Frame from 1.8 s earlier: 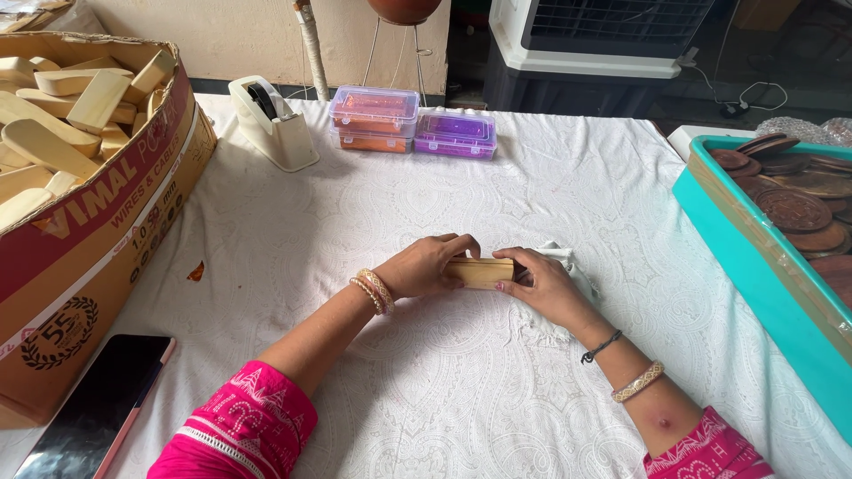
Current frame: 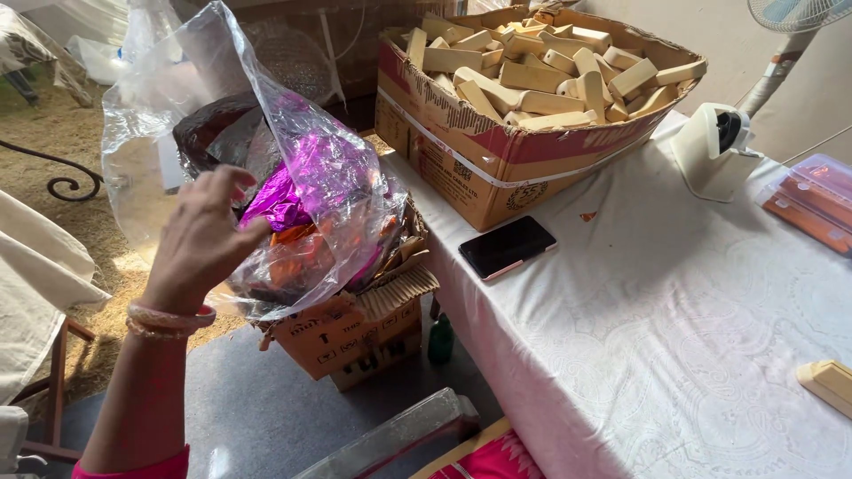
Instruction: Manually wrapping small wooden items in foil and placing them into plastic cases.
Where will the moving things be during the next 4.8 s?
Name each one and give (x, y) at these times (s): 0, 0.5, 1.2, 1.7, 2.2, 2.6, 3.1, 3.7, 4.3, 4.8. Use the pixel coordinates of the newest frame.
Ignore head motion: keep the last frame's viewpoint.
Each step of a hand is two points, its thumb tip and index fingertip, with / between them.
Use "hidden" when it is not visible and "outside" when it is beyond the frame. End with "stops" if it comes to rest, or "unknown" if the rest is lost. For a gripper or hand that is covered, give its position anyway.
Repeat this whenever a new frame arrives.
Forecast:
stack of small wooden pieces: (829, 385) (829, 385) (829, 385) (829, 385) (829, 385) (821, 376) outside (773, 366) (772, 382) (779, 381)
purple and silver foil sheet: (284, 197) (236, 153) (636, 229) (795, 403) (777, 427) (757, 418) (750, 402) (752, 409) stops
left hand: (253, 215)/(245, 188) (168, 136)/(183, 146) (617, 330)/(655, 313) outside outside/(840, 475) outside/(812, 441) (813, 427)/(805, 397) (763, 367)/(785, 341) (733, 374)/(797, 348) (733, 380)/(806, 352)

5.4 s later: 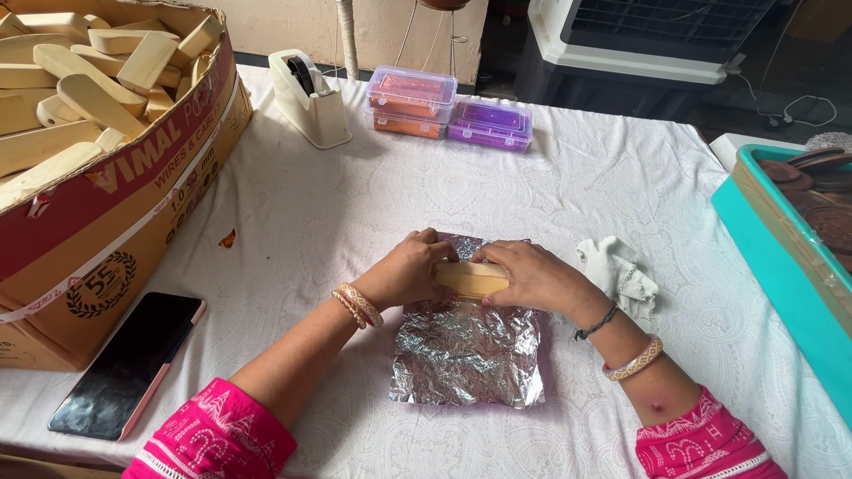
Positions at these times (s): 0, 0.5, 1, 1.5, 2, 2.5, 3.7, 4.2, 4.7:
left hand: (446, 296)/(454, 258) (445, 245)/(440, 239) (453, 245)/(453, 244) (459, 284)/(456, 263) (452, 302)/(462, 261) (443, 292)/(453, 276) (461, 263)/(448, 249) (459, 310)/(463, 264) (458, 309)/(466, 263)
right hand: (482, 308)/(477, 265) (495, 322)/(480, 281) (492, 310)/(482, 266) (492, 304)/(490, 267) (486, 298)/(488, 260) (510, 280)/(505, 270) (500, 304)/(503, 295) (527, 303)/(523, 297) (485, 299)/(482, 260)

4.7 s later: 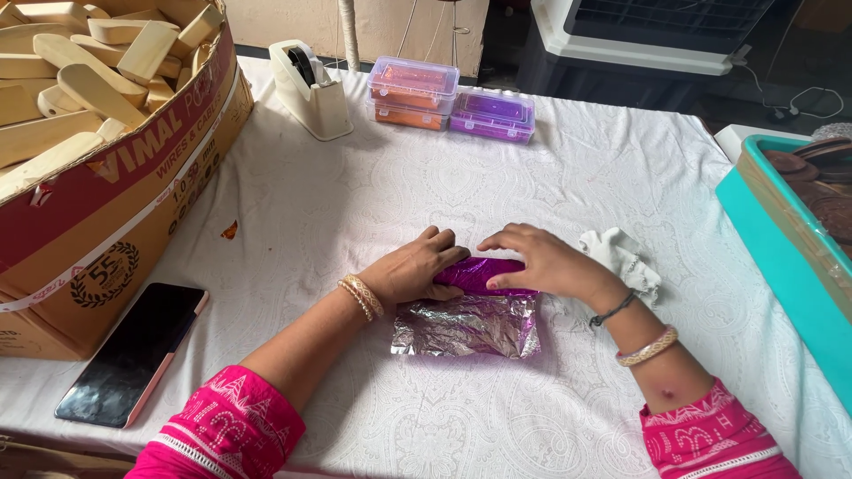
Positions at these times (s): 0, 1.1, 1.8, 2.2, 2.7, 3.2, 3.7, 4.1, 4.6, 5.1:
left hand: (458, 301)/(466, 256) (452, 298)/(470, 258) (432, 297)/(462, 258) (423, 259)/(427, 252) (425, 275)/(431, 256) (450, 293)/(462, 258) (445, 300)/(460, 271) (448, 301)/(463, 272) (443, 306)/(454, 287) (443, 324)/(454, 309)
right hand: (485, 291)/(483, 252) (485, 310)/(475, 265) (488, 307)/(471, 266) (487, 307)/(472, 265) (488, 307)/(474, 268) (487, 306)/(478, 269) (495, 311)/(477, 273) (496, 308)/(475, 271) (490, 309)/(484, 285) (491, 325)/(491, 288)

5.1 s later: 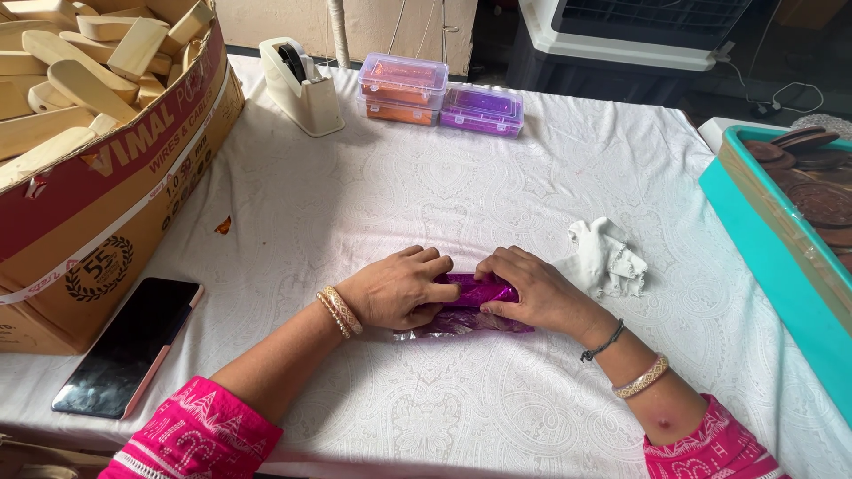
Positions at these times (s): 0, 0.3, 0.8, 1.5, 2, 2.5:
purple and silver foil sheet: (465, 302) (470, 305) (472, 295) (462, 299) (468, 295) (471, 278)
left hand: (435, 316)/(446, 301) (458, 341)/(470, 301) (450, 318)/(453, 305) (448, 304)/(437, 288) (447, 315)/(443, 286) (452, 304)/(461, 269)
right hand: (482, 316)/(482, 280) (485, 318)/(482, 284) (480, 307)/(487, 292) (481, 307)/(482, 294) (482, 324)/(472, 280) (481, 305)/(475, 264)

